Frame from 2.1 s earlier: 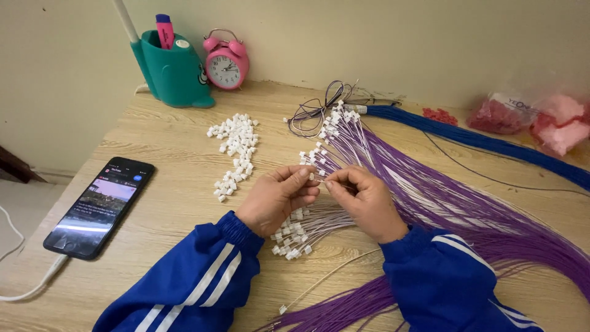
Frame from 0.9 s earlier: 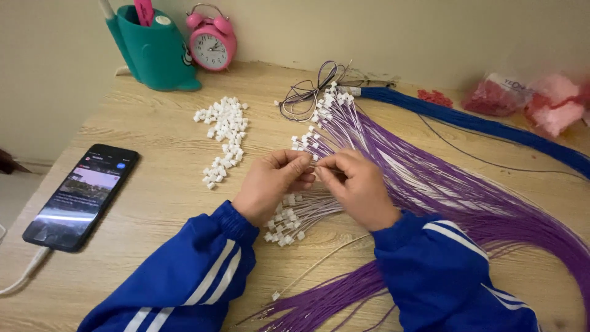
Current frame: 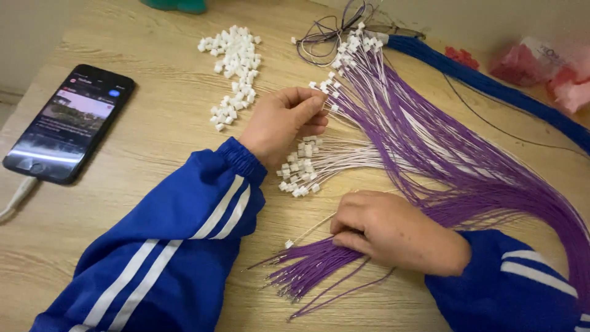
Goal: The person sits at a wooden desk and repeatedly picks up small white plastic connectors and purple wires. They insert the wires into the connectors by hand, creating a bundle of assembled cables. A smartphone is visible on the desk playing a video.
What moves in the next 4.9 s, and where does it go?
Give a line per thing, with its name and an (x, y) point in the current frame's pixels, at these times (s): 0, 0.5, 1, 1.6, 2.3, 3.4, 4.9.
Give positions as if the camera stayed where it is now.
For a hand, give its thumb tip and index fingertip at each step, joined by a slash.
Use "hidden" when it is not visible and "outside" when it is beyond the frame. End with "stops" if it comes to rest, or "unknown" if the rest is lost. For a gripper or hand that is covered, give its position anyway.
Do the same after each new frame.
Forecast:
purple wire: hidden (306, 244) (343, 123) (338, 106) (338, 104) (336, 108) (336, 109)
right hand: (333, 242)/(338, 237) (330, 243)/(339, 244) (354, 138)/(349, 143) (343, 110)/(339, 103) (344, 108)/(340, 110) (347, 110)/(344, 118) (344, 114)/(344, 122)

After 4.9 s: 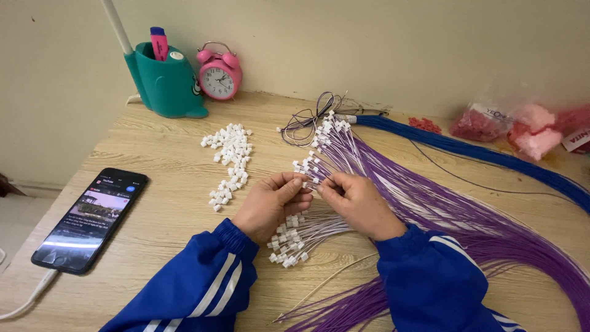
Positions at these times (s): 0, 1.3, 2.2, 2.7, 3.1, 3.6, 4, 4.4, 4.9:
white connector with white wire: (305, 184) (306, 187) (309, 173) hidden hidden hidden hidden hidden hidden
white connector with white wire: hidden hidden hidden (299, 207) (302, 181) (310, 183) (311, 185) (308, 184) (305, 184)
right hand: (321, 189)/(323, 195) (319, 192)/(322, 195) (326, 173)/(319, 171) (313, 203)/(312, 200) (321, 192)/(321, 189) (321, 184)/(316, 187) (322, 189)/(316, 191) (322, 184)/(318, 182) (322, 187)/(319, 188)

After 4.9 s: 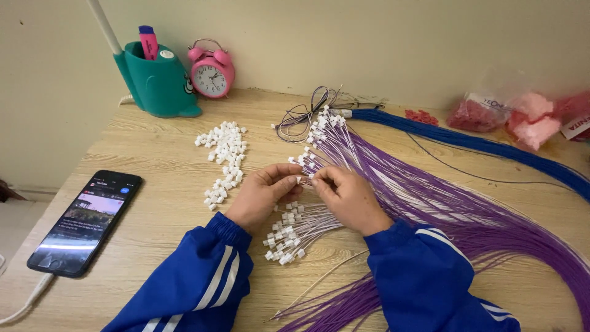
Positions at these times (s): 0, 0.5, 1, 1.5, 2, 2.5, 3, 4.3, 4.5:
white connector with white wire: hidden hidden hidden hidden (295, 202) (307, 190) stops
cream wire with white connector: (321, 278) (321, 278) (321, 278) (321, 278) (321, 278) (321, 278) (321, 278) (310, 247) (313, 240)
left hand: (295, 179)/(299, 169) (296, 179)/(299, 169) (299, 178)/(301, 169) (300, 178)/(302, 171) (293, 178)/(296, 168) (303, 179)/(308, 174) (308, 196)/(311, 183) (306, 193)/(310, 183) (307, 191)/(312, 183)
right hand: (316, 182)/(314, 183) (314, 180)/(312, 181) (311, 184)/(310, 185) (316, 189)/(313, 185) (317, 205)/(318, 203) (319, 193)/(322, 195) (323, 190)/(320, 193) (318, 250)/(317, 247) (314, 239)/(311, 239)

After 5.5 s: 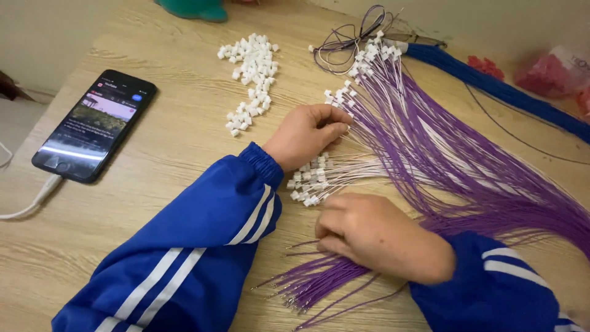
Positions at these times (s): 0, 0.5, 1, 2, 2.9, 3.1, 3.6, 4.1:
purple wire: (312, 243) (344, 175) (362, 121) (362, 129) stops
left hand: (344, 127)/(352, 126) (340, 125)/(343, 119) stops
right hand: (317, 244)/(324, 242) (348, 181)/(351, 179) (374, 112)/(364, 130) (366, 131)/(365, 133) (363, 135)/(367, 135) (365, 134)/(367, 132) (371, 130)/(365, 135) (371, 130)/(366, 138)

